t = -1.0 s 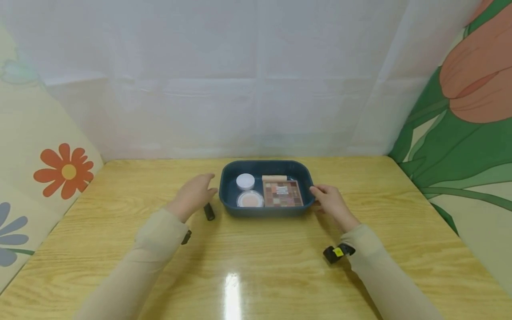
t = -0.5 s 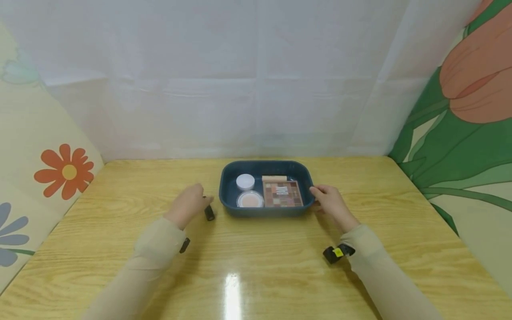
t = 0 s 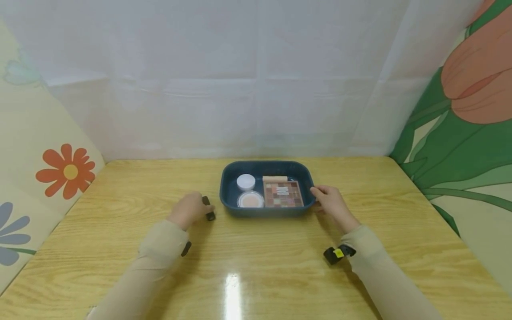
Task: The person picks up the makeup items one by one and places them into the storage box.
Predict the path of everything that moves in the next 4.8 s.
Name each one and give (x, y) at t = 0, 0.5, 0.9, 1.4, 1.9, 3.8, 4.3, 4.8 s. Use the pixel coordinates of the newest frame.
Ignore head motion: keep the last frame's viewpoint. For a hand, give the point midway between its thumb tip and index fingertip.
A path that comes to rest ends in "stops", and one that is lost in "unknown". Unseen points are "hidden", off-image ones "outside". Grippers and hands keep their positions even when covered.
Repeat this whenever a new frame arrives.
black lipstick tube: (208, 208) (209, 207) (210, 205) (210, 200) (213, 190) hidden hidden hidden
left hand: (209, 214) (214, 215) (211, 211) (212, 207) (215, 196) unknown

